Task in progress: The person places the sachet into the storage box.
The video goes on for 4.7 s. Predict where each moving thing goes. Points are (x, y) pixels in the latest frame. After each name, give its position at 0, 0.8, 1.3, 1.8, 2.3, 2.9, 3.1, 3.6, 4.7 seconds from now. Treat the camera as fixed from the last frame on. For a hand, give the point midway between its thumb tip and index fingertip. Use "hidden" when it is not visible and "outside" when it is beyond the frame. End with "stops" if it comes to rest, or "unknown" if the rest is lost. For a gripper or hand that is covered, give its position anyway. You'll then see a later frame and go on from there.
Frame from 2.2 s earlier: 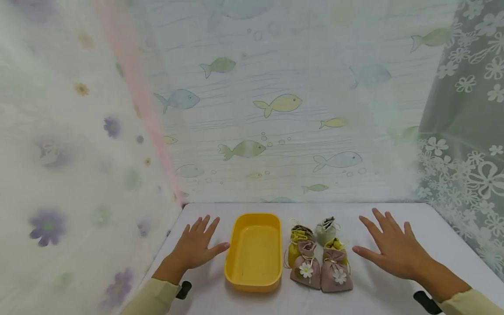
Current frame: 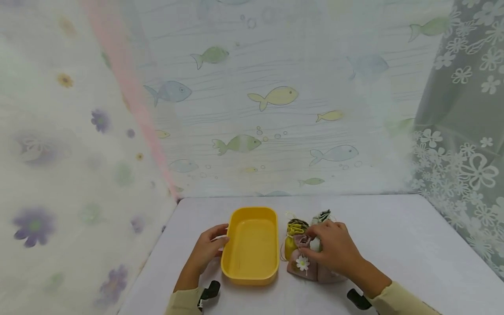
pink sachet with white flower: (302, 262) (302, 263) (304, 265) (295, 253) (290, 243) (275, 228) (271, 225) (264, 225) (252, 227)
right hand: (299, 243) (298, 244) (298, 246) (290, 237) (282, 226) (268, 213) (265, 210) (255, 210) (245, 213)

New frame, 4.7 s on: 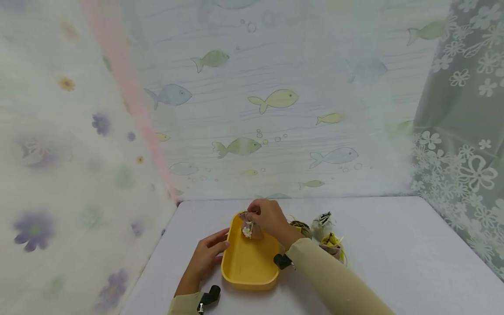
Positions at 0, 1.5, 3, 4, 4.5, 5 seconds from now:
pink sachet with white flower: (335, 254) (335, 254) (335, 254) (331, 270) stops
right hand: (244, 214) (262, 220) (312, 249) (325, 252) stops

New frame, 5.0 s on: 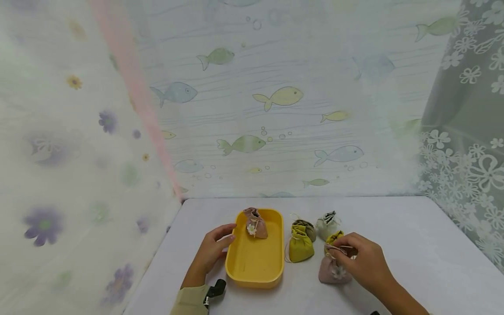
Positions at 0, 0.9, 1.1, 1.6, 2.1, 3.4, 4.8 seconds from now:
pink sachet with white flower: (333, 267) (323, 260) (319, 256) (313, 249) (309, 242) (283, 223) (271, 227)
right hand: (329, 249) (320, 242) (317, 240) (313, 231) (308, 223) (280, 203) (266, 207)

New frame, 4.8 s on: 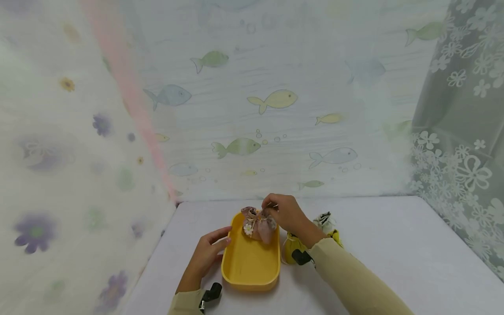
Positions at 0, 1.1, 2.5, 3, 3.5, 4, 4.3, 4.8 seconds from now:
right hand: (262, 209) (264, 214) (279, 219) (287, 223) (291, 230) (290, 232) stops

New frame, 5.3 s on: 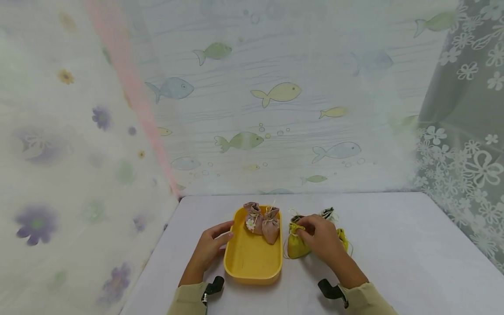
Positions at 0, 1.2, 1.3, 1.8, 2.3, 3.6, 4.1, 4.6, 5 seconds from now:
yellow drawstring sachet: (298, 242) (292, 240) (292, 240) (292, 235) (286, 227) (256, 231) (250, 236) stops
right hand: (294, 229) (289, 226) (289, 225) (288, 219) (284, 211) (252, 217) (244, 219) stops

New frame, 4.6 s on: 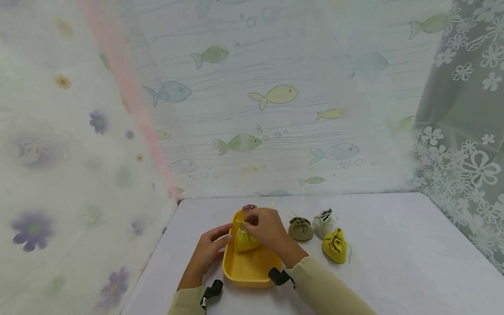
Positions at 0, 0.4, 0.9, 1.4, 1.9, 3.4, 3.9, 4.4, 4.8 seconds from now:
right hand: (241, 223) (242, 224) (242, 225) (245, 226) (258, 231) (323, 235) (330, 240) stops

